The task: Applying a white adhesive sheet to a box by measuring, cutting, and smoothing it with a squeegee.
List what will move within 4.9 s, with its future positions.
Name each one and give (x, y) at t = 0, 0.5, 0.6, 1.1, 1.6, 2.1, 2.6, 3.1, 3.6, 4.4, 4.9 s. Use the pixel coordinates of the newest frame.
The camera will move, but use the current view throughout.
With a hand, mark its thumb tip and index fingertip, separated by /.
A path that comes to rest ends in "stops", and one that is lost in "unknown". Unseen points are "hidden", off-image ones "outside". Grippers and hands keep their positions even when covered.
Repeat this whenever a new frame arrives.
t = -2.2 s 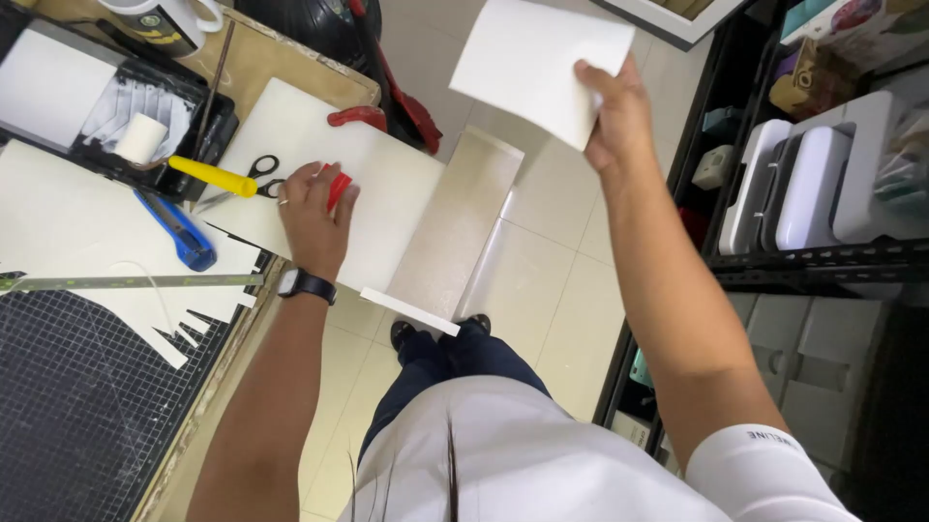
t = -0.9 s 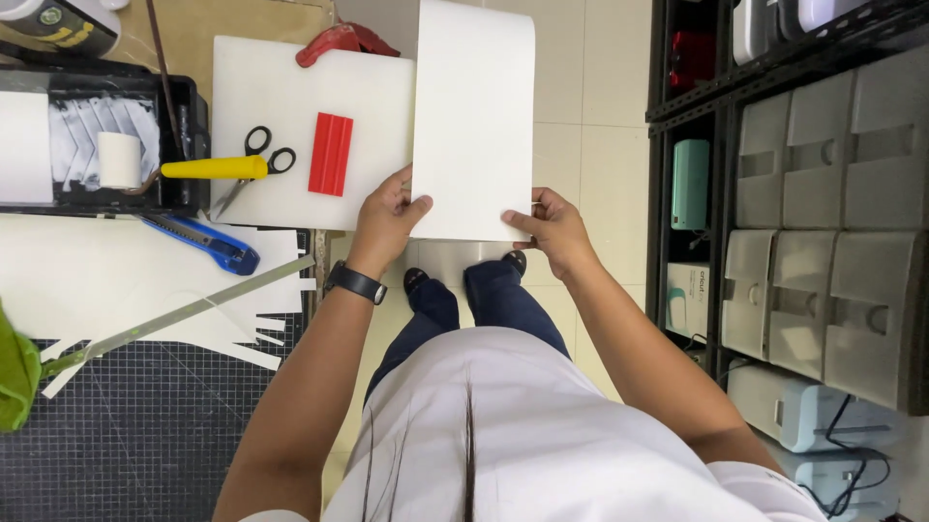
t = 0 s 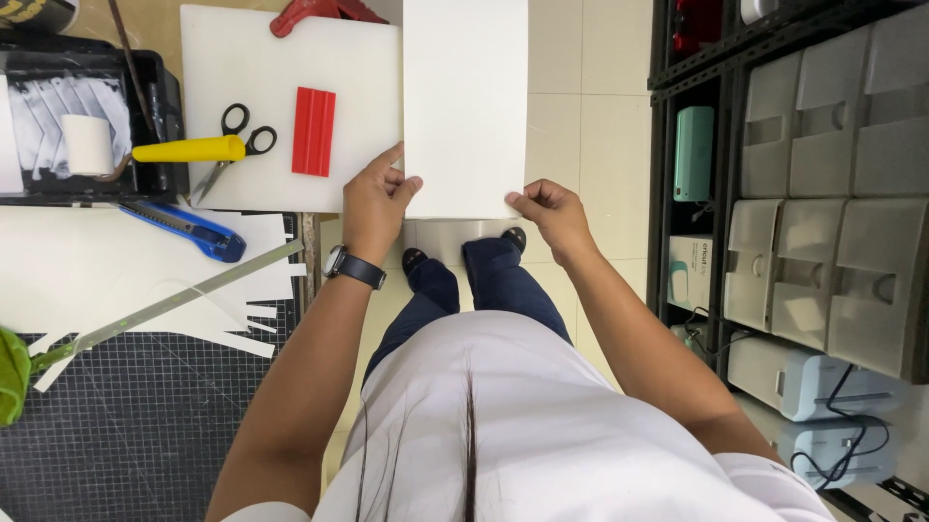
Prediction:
left hand: (413, 180)/(399, 149) (413, 180)/(398, 149) (412, 180)/(399, 150) (412, 180)/(397, 150) (413, 182)/(399, 149) (413, 181)/(398, 148) (414, 183)/(398, 149) (413, 184)/(398, 149) (412, 184)/(398, 148) (411, 185)/(398, 149) (465, 204)/(472, 184)

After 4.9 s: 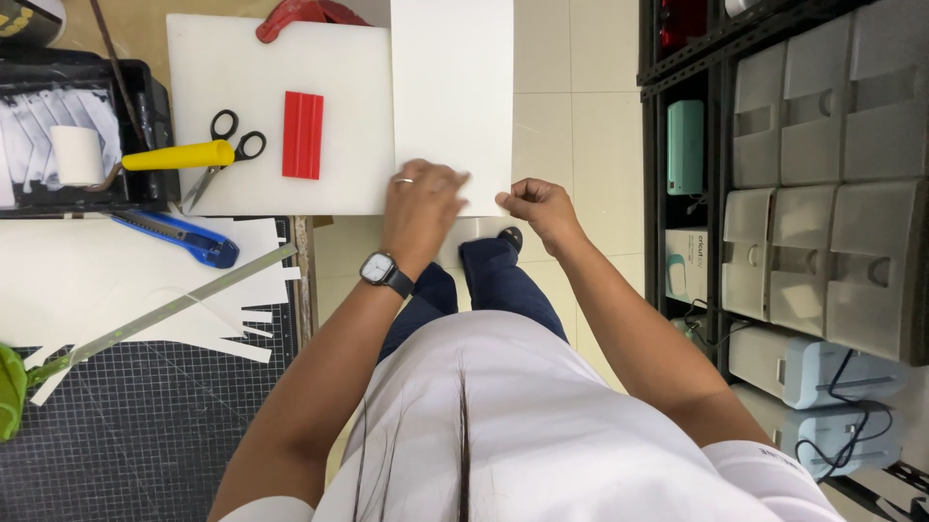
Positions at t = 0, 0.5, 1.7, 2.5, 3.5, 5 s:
white adhesive sheet: (453, 104) (453, 104) (455, 103) (461, 76) (459, 70) (459, 108)
red squeegee: (302, 135) (302, 135) (302, 135) (302, 135) (302, 135) (489, 190)
left hand: (462, 198)/(468, 178) (473, 215)/(479, 202) (442, 219)/(447, 188) (506, 141)/(486, 97) (517, 112)/(463, 73) (471, 235)/(441, 220)
right hand: (500, 200)/(505, 200) (501, 201)/(504, 202) (501, 200)/(507, 201) (502, 77)/(512, 87) outside (495, 184)/(485, 190)

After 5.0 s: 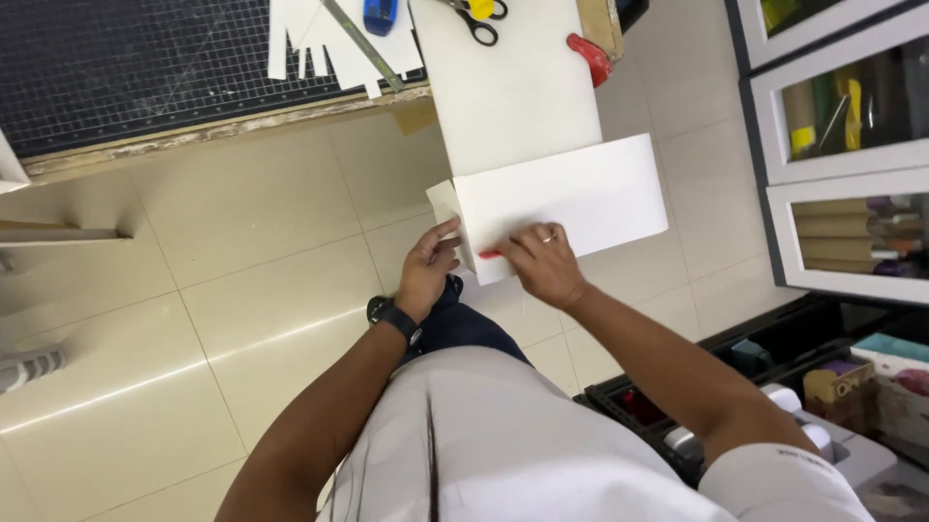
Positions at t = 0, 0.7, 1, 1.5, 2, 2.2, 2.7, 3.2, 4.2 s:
red squeegee: (496, 252) (476, 220) (471, 198) (485, 259) (477, 239) (490, 271) (478, 229) (617, 176) (518, 190)
right hand: (505, 255)/(497, 247) (481, 229)/(481, 224) (478, 205)/(479, 198) (494, 265)/(491, 258) (491, 238)/(485, 234) (503, 270)/(499, 268) (492, 235)/(485, 231) (617, 194)/(633, 178) (527, 224)/(525, 211)

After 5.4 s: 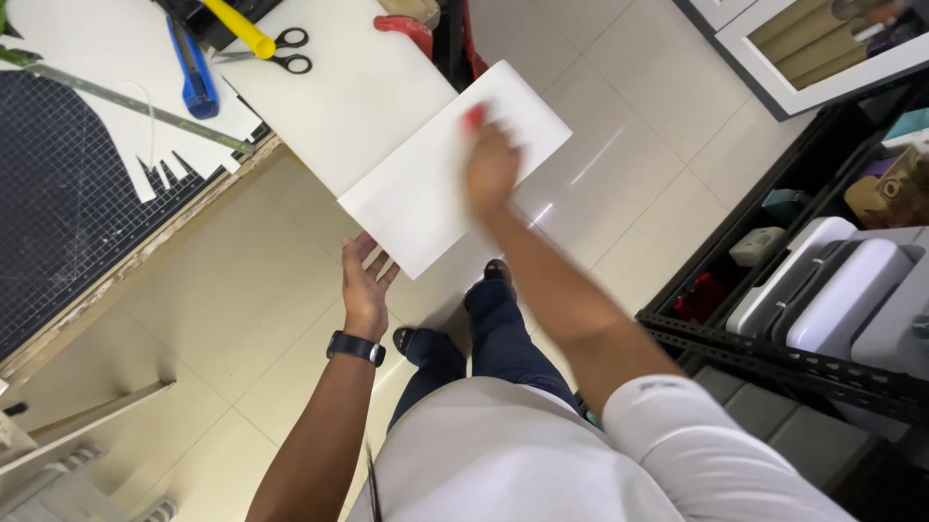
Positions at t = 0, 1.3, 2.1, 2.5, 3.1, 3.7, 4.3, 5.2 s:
white adhesive sheet: (454, 168) (457, 167) (428, 199) (417, 198) (419, 210) (416, 206) stops
red squeegee: (475, 119) (436, 165) (526, 167) (537, 146) (459, 111) (500, 178) (448, 124) (461, 118)
left hand: (341, 239)/(369, 231) (353, 234)/(372, 233) (421, 241)/(421, 207) (504, 167)/(511, 136) (483, 221)/(455, 175) (480, 219)/(454, 176) stops
right hand: (487, 143)/(491, 124) (453, 194)/(449, 172) (519, 169)/(519, 155) (534, 149)/(529, 124) (474, 112)/(452, 103) (512, 170)/(499, 173) (468, 119)/(449, 120) (478, 114)/(464, 115)

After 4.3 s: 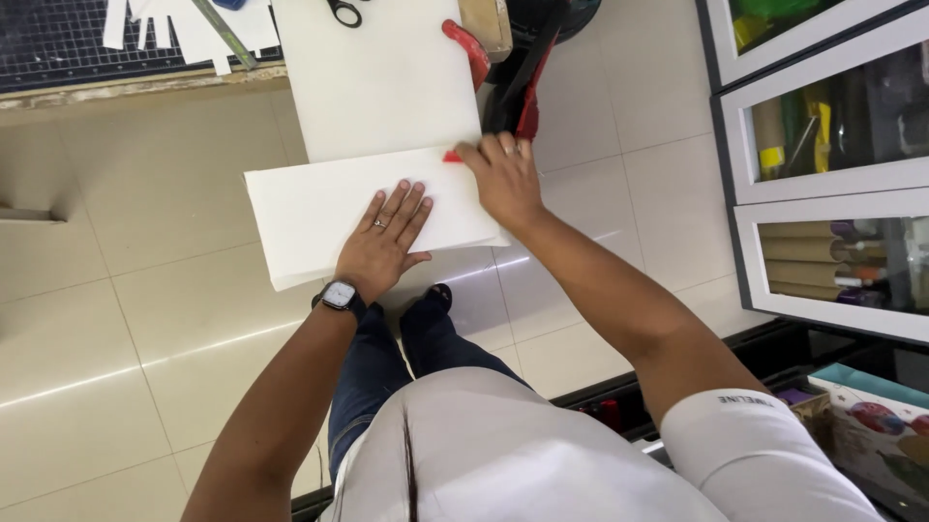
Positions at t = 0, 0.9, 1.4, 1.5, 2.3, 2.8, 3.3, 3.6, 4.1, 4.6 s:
white adhesive sheet: (374, 215) (373, 211) (377, 209) (376, 209) (374, 210) (373, 208) (430, 195) (430, 195) (431, 192) (425, 195)
red squeegee: (456, 155) (470, 157) (445, 213) (436, 184) (460, 152) (424, 154) (412, 146) (426, 167) (409, 160) (382, 235)
left hand: (432, 258)/(431, 201) (427, 257)/(428, 200) (419, 257)/(405, 198) (420, 256)/(406, 199) (414, 253)/(400, 198) (383, 264)/(316, 194) (405, 259)/(296, 202) (406, 260)/(297, 203) (405, 259)/(311, 205) (405, 261)/(310, 207)
right hand: (476, 162)/(459, 152) (487, 164)/(475, 156) (466, 216)/(448, 207) (457, 189)/(443, 183) (470, 157)/(462, 148) (437, 165)/(425, 144) (429, 152)/(417, 141) (439, 174)/(432, 167) (425, 167)/(415, 157) (402, 241)/(387, 232)

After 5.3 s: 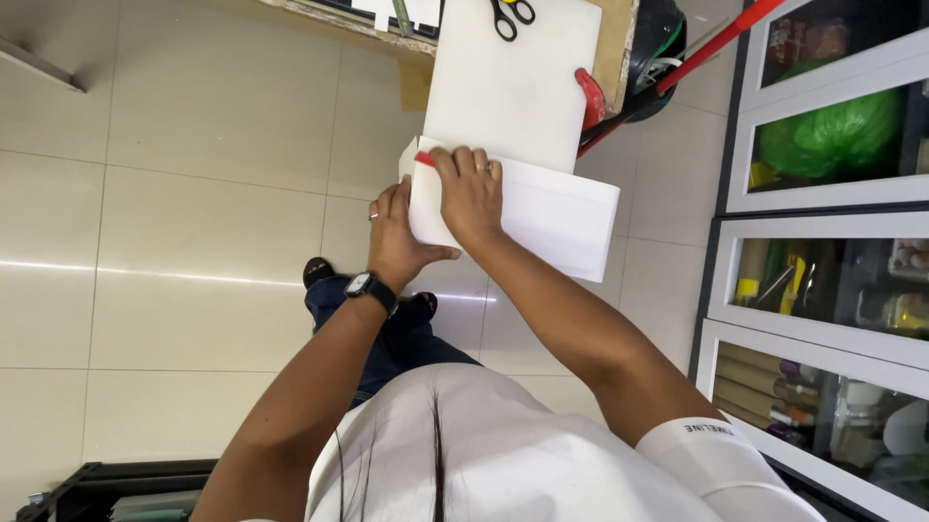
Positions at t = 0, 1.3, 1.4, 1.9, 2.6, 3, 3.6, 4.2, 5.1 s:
red squeegee: (428, 158) (432, 160) (426, 156) (496, 183) (570, 254) (552, 254) (516, 236) (459, 228) (419, 228)
left hand: (458, 257)/(407, 178) (454, 256)/(407, 179) (454, 259)/(406, 181) (450, 257)/(403, 179) (433, 255)/(402, 178) (435, 254)/(404, 180) (435, 246)/(401, 177) (434, 247)/(403, 175) (418, 245)/(401, 183)
right hand: (447, 172)/(434, 156) (449, 171)/(436, 156) (443, 167)/(431, 151) (502, 206)/(512, 185) (566, 276)/(582, 257) (554, 279)/(567, 260) (509, 268)/(524, 258) (468, 255)/(466, 223) (423, 235)/(405, 219)

